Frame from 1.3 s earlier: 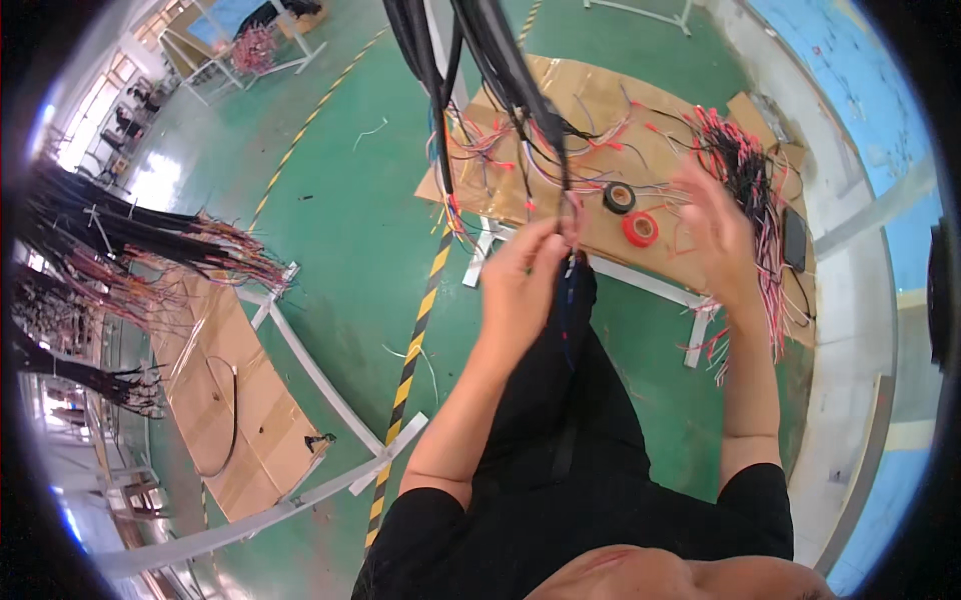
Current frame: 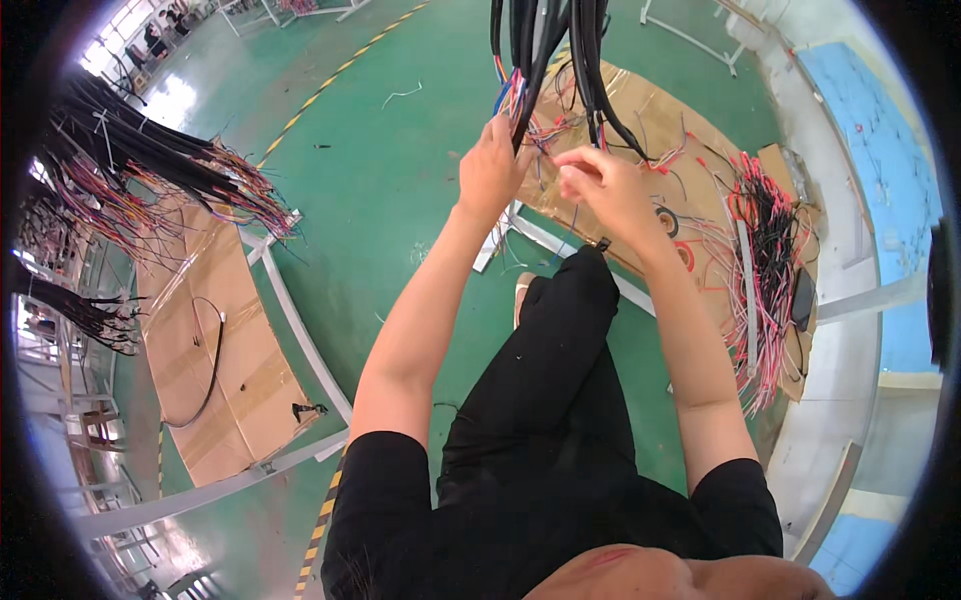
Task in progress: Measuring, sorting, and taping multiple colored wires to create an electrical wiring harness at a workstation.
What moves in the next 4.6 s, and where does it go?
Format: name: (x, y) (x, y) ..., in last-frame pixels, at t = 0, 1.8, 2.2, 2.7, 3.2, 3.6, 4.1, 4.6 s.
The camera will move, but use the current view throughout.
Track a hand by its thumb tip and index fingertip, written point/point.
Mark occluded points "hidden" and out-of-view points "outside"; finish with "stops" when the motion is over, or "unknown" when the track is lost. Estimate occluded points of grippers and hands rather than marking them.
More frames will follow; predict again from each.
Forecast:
black sleeved cable with colored wires: (520, 132) (585, 323) (586, 326) (576, 325) (568, 330) (557, 312) (556, 313) (542, 310)
left hand: (526, 146)/(508, 132) (567, 361)/(557, 345) (571, 362)/(565, 346) (557, 358)/(555, 352) (562, 356)/(559, 356) (543, 339)/(544, 330) (539, 335)/(543, 322) (544, 366)/(526, 319)
right hand: (563, 173)/(558, 163) (575, 353)/(571, 334) (576, 350)/(585, 341) (575, 351)/(580, 349) (571, 352)/(574, 346) (556, 344)/(555, 333) (549, 338)/(551, 331) (541, 331)/(538, 330)

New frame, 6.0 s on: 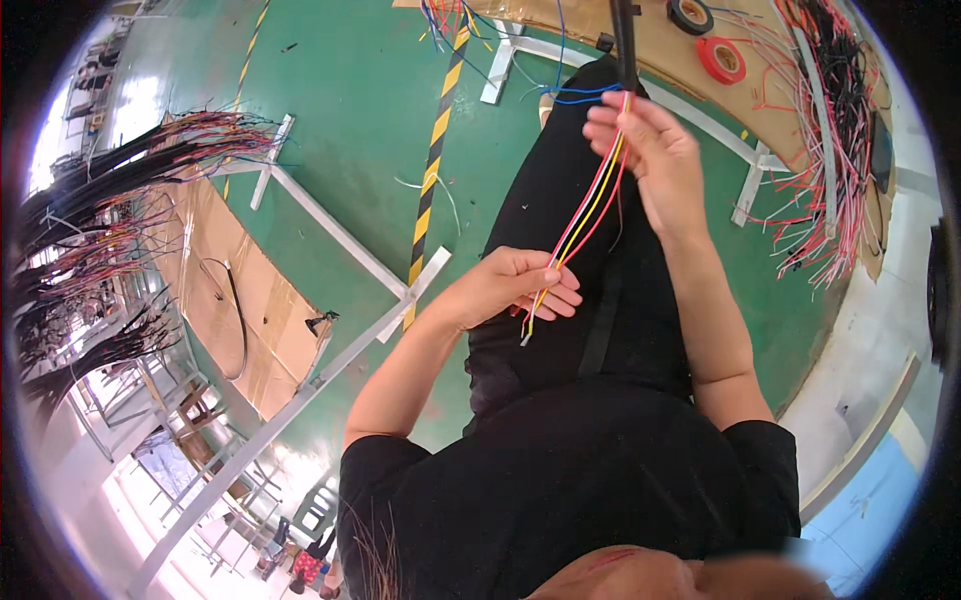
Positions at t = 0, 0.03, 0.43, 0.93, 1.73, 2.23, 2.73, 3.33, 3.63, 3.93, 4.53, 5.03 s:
black sleeved cable with colored wires: (628, 78) (619, 75) (532, 56) (552, 51) (600, 80) (592, 87) (575, 96) (589, 95) (578, 107) (570, 110) (575, 100) (554, 111)
left hand: (561, 270)/(572, 287) (564, 268)/(575, 283) (557, 258)/(574, 272) (562, 256)/(577, 261) (484, 264)/(481, 264) (452, 247)/(455, 201) (473, 209)/(489, 205) (457, 246)/(466, 197) (489, 222)/(497, 207) (474, 217)/(494, 204) (492, 220)/(495, 209) (482, 217)/(485, 203)
right hand: (623, 116)/(604, 100) (612, 130)/(592, 114) (581, 169)/(554, 178) (592, 162)/(565, 168) (529, 268)/(526, 249) (543, 222)/(545, 222) (546, 236)/(544, 231) (558, 232)/(558, 229) (551, 236)/(547, 229) (560, 220)/(550, 219) (557, 233)/(552, 222) (545, 213)/(535, 220)

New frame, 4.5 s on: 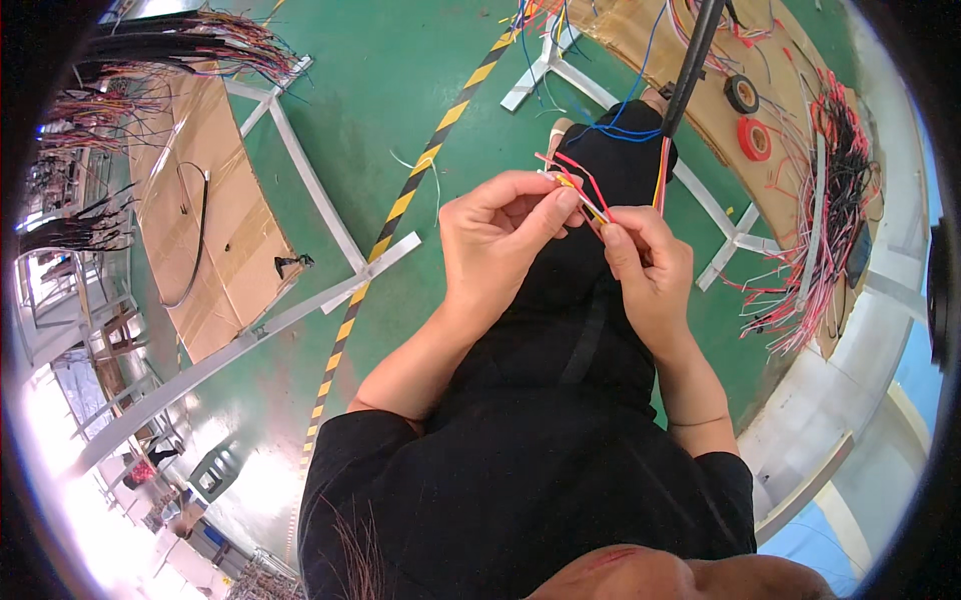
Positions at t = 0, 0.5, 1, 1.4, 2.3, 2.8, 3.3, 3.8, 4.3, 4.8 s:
black sleeved cable with colored wires: (670, 124) (651, 125) (639, 90) (684, 19) outside outside outside outside stops
left hand: (564, 194)/(567, 186) (555, 189)/(559, 178) (506, 170)/(511, 170) (561, 96)/(556, 84) outside outside outside outside outside outside
right hand: (608, 228)/(602, 219) (610, 206)/(592, 211) (571, 182)/(560, 183) (639, 97)/(617, 107) (551, 1)/(529, 25) outside/(542, 8) (562, 16)/(549, 38) (563, 0)/(520, 19) outside/(557, 59) (571, 0)/(550, 57)

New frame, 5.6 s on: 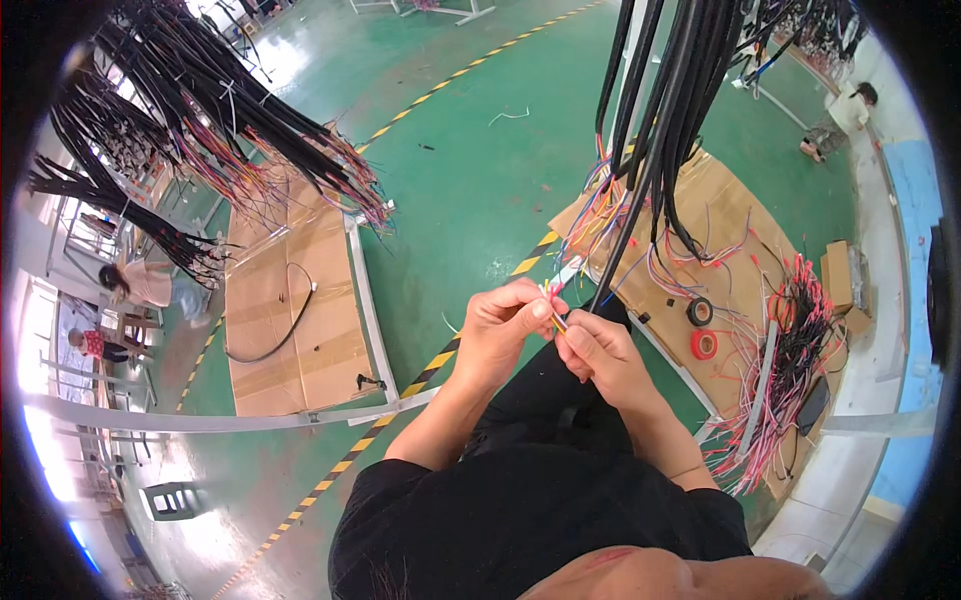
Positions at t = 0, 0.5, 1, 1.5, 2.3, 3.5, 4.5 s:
black sleeved cable with colored wires: (598, 297) (601, 291) (597, 290) (597, 301) (542, 292) (528, 242) (501, 262)
left hand: (541, 301)/(557, 299) (566, 308)/(575, 294) (566, 313)/(570, 298) (567, 324)/(572, 312) (319, 319)/(333, 313) (327, 280)/(334, 274) (294, 306)/(304, 297)
right hand: (570, 329)/(566, 355) (583, 320)/(572, 345) (583, 318)/(555, 295) (568, 331)/(569, 324) (469, 331)/(473, 327) (443, 273)/(446, 271) (438, 301)/(443, 288)

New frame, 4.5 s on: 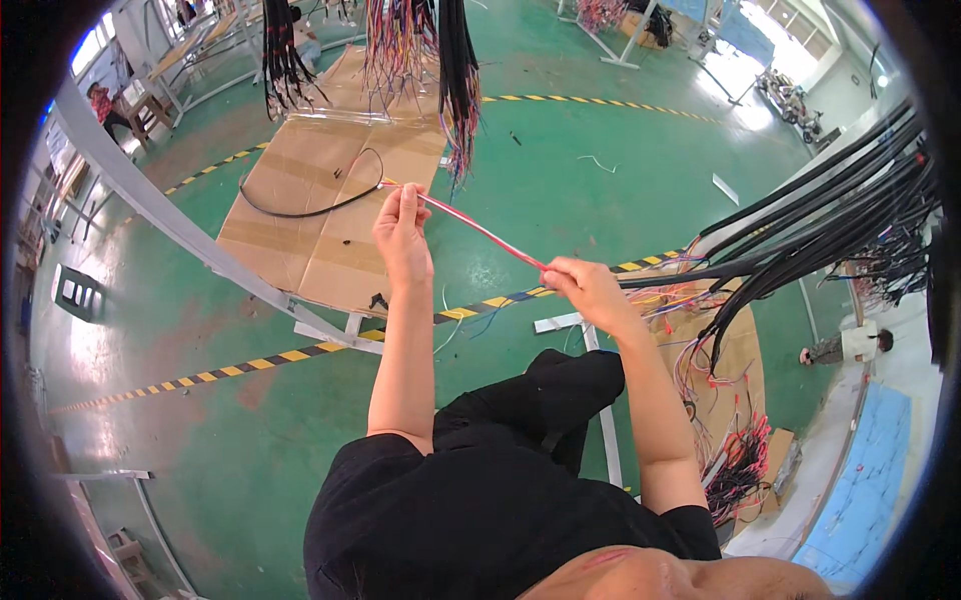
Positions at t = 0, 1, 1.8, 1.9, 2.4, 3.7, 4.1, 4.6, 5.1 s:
black sleeved cable with colored wires: (628, 283) (630, 282) (640, 291) (647, 292) (664, 309) (670, 335) (672, 339) (671, 332) (663, 331)
left hand: (407, 186)/(421, 186) (393, 179)/(403, 176) (433, 190)/(444, 191) (438, 189)/(449, 190) (477, 199)/(490, 201) (500, 191)/(509, 196) unknown
right hand: (544, 278)/(546, 270) (558, 266)/(558, 268) (580, 295)/(581, 304) (584, 293)/(585, 303) (618, 315)/(617, 322) (634, 341)/(625, 355) (623, 335)/(619, 342) (631, 339)/(628, 341) (639, 343)/(635, 348)

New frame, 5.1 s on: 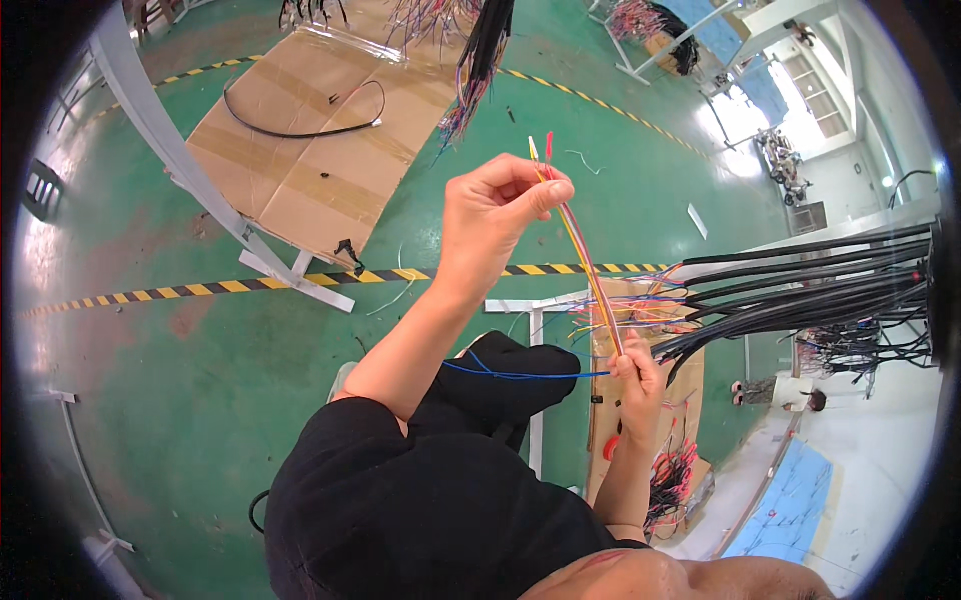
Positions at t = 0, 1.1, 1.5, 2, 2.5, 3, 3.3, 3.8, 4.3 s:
black sleeved cable with colored wires: (659, 352) (650, 353) (610, 371) (593, 389) (596, 381) (604, 396) (612, 404) (599, 382) (612, 391)
black tape roll: (634, 424) (634, 424) (634, 424) (631, 426) (532, 430) (578, 386) (585, 413) (586, 390) (588, 380)
left hand: (563, 184)/(561, 182) (591, 357)/(573, 368) (561, 385)/(545, 394) (568, 396)/(556, 405) (569, 391)/(562, 395) (578, 398)/(561, 410) (585, 399)/(566, 416) (561, 378)/(563, 376) (578, 385)/(565, 405)
right hand: (619, 355)/(613, 358) (597, 363)/(600, 364) (569, 395)/(569, 395) (622, 432)/(632, 430) (529, 444)/(537, 420) (571, 407)/(579, 371) (577, 431)/(583, 393) (595, 419)/(566, 389) (582, 408)/(589, 356)

